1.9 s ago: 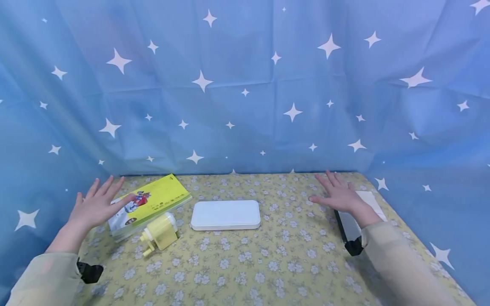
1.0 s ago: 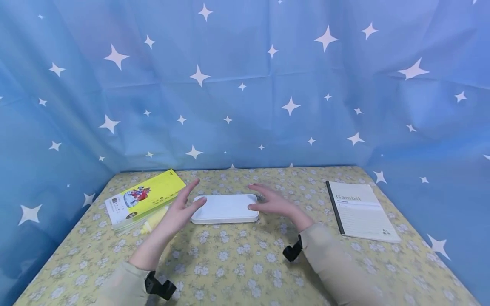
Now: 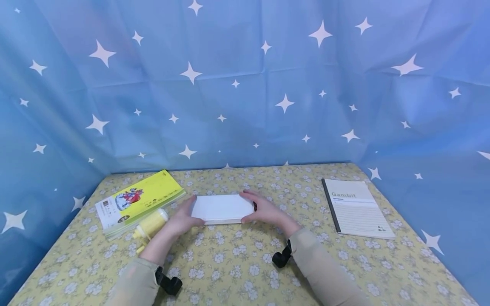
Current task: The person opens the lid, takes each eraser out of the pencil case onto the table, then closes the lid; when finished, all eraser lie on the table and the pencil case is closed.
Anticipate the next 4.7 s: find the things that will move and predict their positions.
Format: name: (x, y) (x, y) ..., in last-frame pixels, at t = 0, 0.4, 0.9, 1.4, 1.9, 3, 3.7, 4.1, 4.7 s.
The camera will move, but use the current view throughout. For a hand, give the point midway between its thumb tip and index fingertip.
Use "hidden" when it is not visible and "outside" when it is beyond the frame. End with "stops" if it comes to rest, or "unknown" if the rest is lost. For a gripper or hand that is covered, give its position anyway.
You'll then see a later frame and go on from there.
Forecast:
white pencil case: (222, 209) (222, 209) (222, 209) (221, 209) (221, 209) (220, 205) (222, 198) stops
left hand: (204, 209) (206, 210) (210, 209) (212, 210) (212, 210) (199, 198) (206, 212) stops
right hand: (246, 206) (245, 209) (244, 209) (244, 210) (243, 209) (252, 186) (252, 176) (256, 169) (255, 176)

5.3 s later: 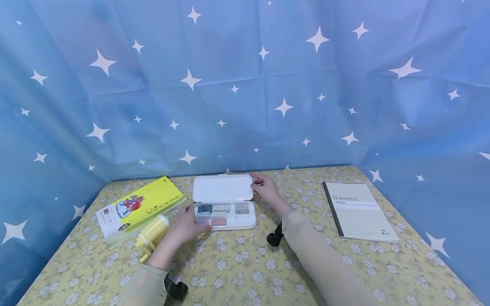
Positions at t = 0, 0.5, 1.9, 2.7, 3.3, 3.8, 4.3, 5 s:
yellow crank pencil sharpener: (154, 234) (154, 234) (153, 233) (149, 233) (142, 231) stops
right hand: (257, 179) (260, 177) (250, 207) stops

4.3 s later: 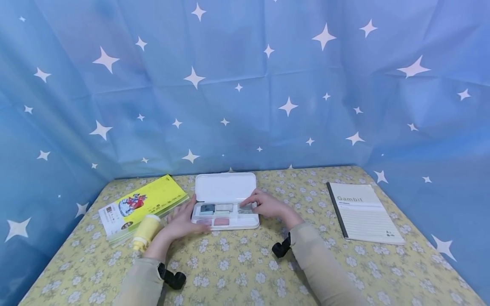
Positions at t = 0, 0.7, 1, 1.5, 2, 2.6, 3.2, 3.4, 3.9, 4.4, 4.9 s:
gray-green patterned eraser: (245, 209) (245, 209) (245, 209) (245, 209) (246, 210) (246, 208) (255, 204) (259, 204) (266, 202) (269, 202) (271, 204)
right hand: (253, 208) (251, 210) (252, 209) (253, 211) (252, 211) (251, 206) (260, 202) (264, 201) (272, 201) (275, 202) (276, 205)

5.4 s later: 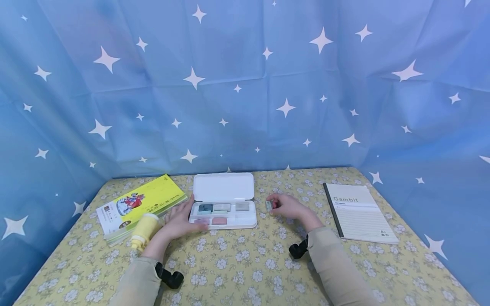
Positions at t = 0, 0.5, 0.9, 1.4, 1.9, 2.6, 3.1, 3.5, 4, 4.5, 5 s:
light gray eraser: (243, 207) (243, 207) (243, 207) (243, 207) (243, 207) (242, 207) (242, 207) (242, 203) (249, 199) (254, 200) (264, 198)
right hand: (274, 206) (274, 200) (260, 198) (250, 203) (248, 205) (249, 206) (248, 207) (246, 204) (253, 200) (259, 200) (269, 198)

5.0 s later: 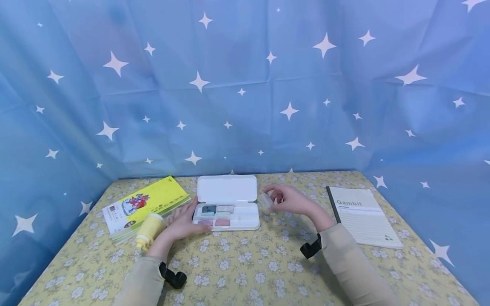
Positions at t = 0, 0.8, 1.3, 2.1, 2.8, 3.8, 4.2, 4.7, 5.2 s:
light gray eraser: (267, 200) (282, 199) (284, 201) (286, 206) (285, 206) hidden hidden hidden hidden
right hand: (271, 200) (287, 200) (289, 204) (290, 207) (289, 208) (258, 205) (239, 212) (228, 220) (228, 222)

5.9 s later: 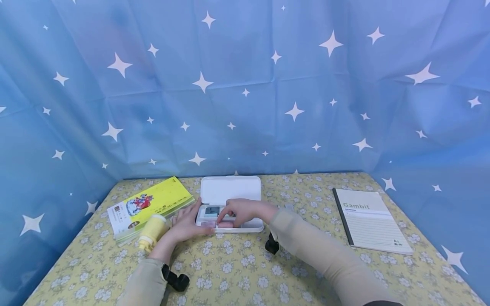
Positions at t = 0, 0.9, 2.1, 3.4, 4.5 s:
pink eraser: (226, 224) (230, 216) (276, 203) (303, 204) (302, 208)
right hand: (231, 225) (235, 217) (282, 203) (309, 204) (309, 208)

